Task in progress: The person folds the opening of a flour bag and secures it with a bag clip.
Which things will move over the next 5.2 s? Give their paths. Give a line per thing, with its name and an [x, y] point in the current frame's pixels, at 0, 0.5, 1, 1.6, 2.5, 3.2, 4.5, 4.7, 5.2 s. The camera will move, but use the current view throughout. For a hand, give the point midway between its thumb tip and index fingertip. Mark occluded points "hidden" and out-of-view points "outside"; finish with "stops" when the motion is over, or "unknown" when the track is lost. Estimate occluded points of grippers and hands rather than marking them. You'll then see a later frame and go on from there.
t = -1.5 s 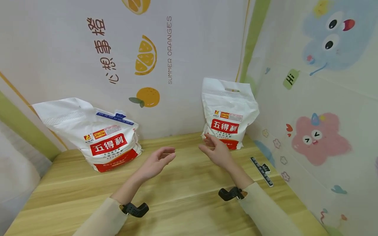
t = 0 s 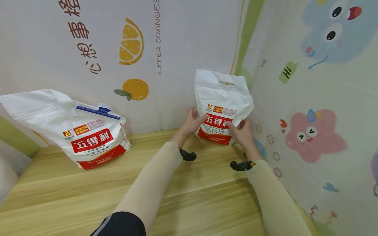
white and red flour bag: [220, 109] [221, 108] [219, 110] [212, 116] [193, 126] [174, 137] [154, 146] stops
left hand: [198, 111] [203, 112] [203, 116] [198, 123] [179, 136] [159, 147] [126, 160] [114, 154] [155, 104]
right hand: [233, 120] [226, 119] [227, 123] [222, 128] [206, 137] [189, 145] [177, 149] [187, 140] [187, 133]

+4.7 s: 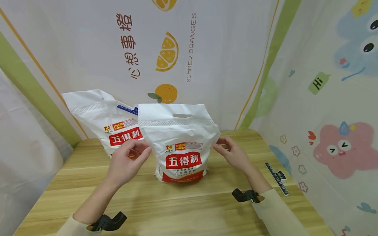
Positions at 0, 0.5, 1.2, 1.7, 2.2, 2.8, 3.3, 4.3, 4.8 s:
left hand: [148, 148] [187, 106] [191, 106] [193, 124] [189, 125] [185, 127] [186, 126] [183, 126] [187, 128]
right hand: [211, 143] [212, 136] [213, 138] [210, 140] [204, 139] [203, 141] [207, 141] [205, 143] [203, 141]

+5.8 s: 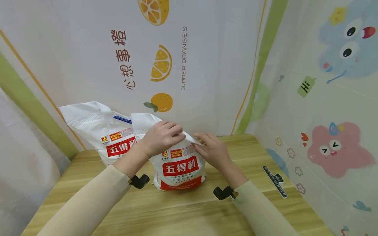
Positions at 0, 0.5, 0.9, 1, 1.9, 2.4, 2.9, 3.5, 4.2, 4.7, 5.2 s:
right hand: [192, 142] [199, 146] [200, 147] [201, 147] [202, 149] [201, 148] [202, 149] [222, 150] [270, 169] [276, 177] [273, 177]

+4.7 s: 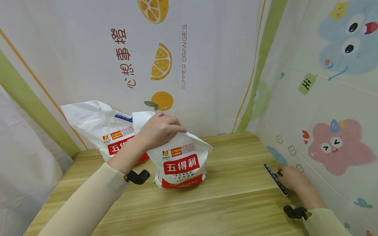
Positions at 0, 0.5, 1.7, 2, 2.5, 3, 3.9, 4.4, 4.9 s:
black and white bag clip: [276, 179] [273, 178] [261, 178] [259, 176] [257, 164] [260, 150] [258, 142] [251, 139] [232, 135]
right hand: [277, 175] [274, 175] [262, 175] [261, 172] [261, 160] [262, 150] [262, 143] [256, 141] [238, 137]

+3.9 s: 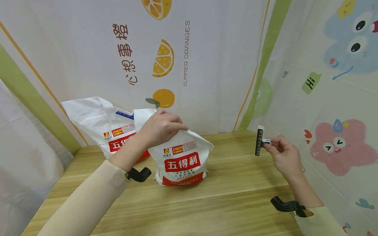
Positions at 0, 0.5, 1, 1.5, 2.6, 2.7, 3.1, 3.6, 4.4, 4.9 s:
black and white bag clip: [260, 141] [253, 138] [234, 134] [216, 135] [199, 135] [198, 135] [196, 134] [194, 133] [196, 133] [198, 133]
left hand: [181, 130] [181, 130] [181, 130] [181, 131] [181, 128] [181, 128] [181, 128] [181, 127] [181, 127] [180, 123]
right hand: [264, 143] [258, 140] [240, 136] [221, 137] [205, 138] [203, 138] [200, 136] [198, 135] [200, 137] [207, 144]

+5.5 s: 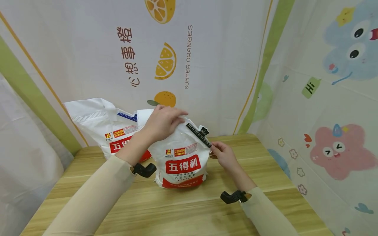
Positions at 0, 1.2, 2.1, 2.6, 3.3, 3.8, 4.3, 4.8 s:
left hand: [183, 117] [176, 112] [141, 105] [140, 129] [150, 140] [151, 149] [150, 148] [147, 146]

